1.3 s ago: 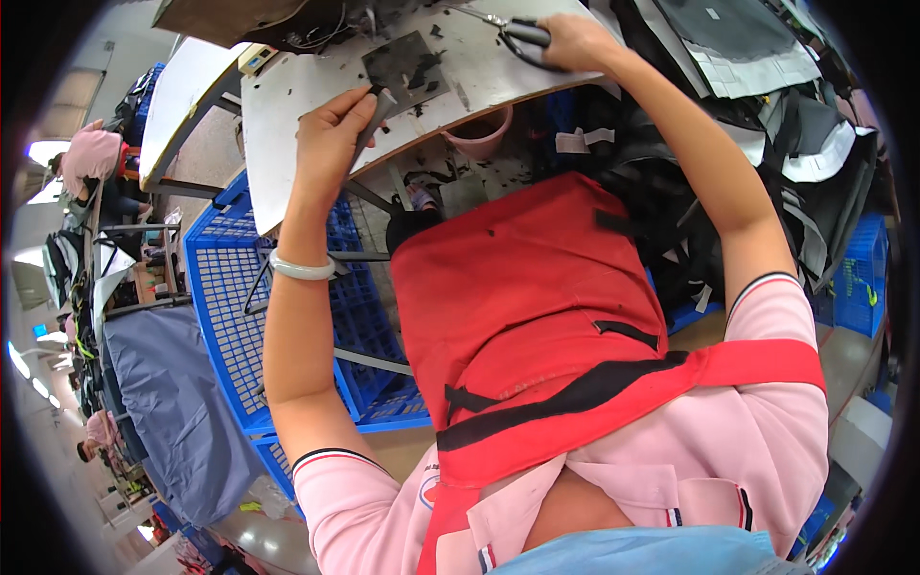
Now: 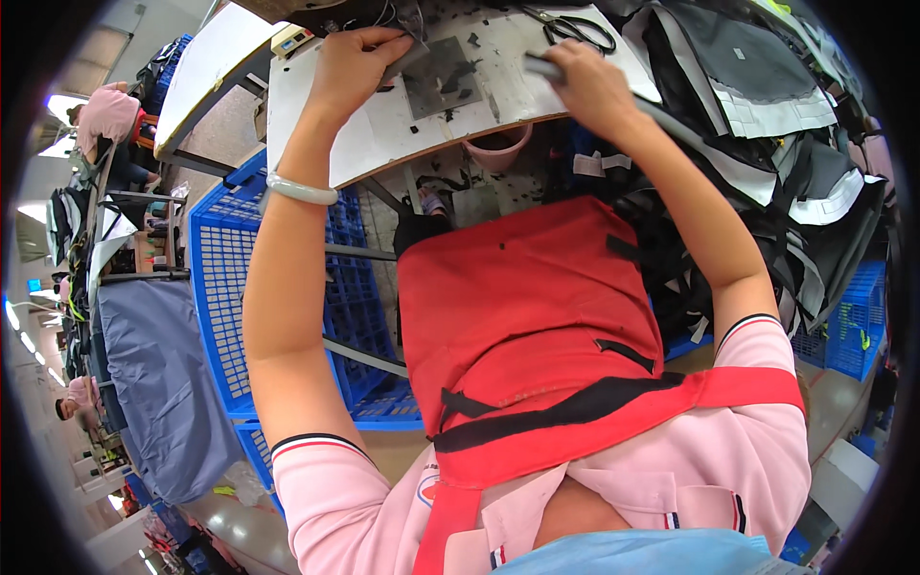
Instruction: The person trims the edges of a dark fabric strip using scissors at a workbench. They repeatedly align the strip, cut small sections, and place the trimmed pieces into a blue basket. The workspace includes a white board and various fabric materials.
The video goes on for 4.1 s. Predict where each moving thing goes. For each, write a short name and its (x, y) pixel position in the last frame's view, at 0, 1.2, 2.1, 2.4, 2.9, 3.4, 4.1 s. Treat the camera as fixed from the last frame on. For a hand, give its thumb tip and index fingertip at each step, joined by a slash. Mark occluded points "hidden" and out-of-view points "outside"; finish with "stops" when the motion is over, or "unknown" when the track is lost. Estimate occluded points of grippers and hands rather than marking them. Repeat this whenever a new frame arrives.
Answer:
bunch of gray and black fabric strips: (546, 69) (477, 68) (493, 140) (471, 118) (476, 49) (459, 23) (498, 91)
left hand: (414, 47)/(408, 46) (426, 83)/(424, 85) (475, 89)/(461, 89) (439, 128)/(441, 137) (421, 67)/(416, 67) (393, 35)/(400, 38) (411, 125)/(417, 137)
right hand: (552, 79)/(543, 61) (493, 83)/(481, 37) (436, 203)/(423, 193) (497, 130)/(480, 101) (520, 62)/(520, 29) (517, 26)/outside (557, 97)/(539, 44)

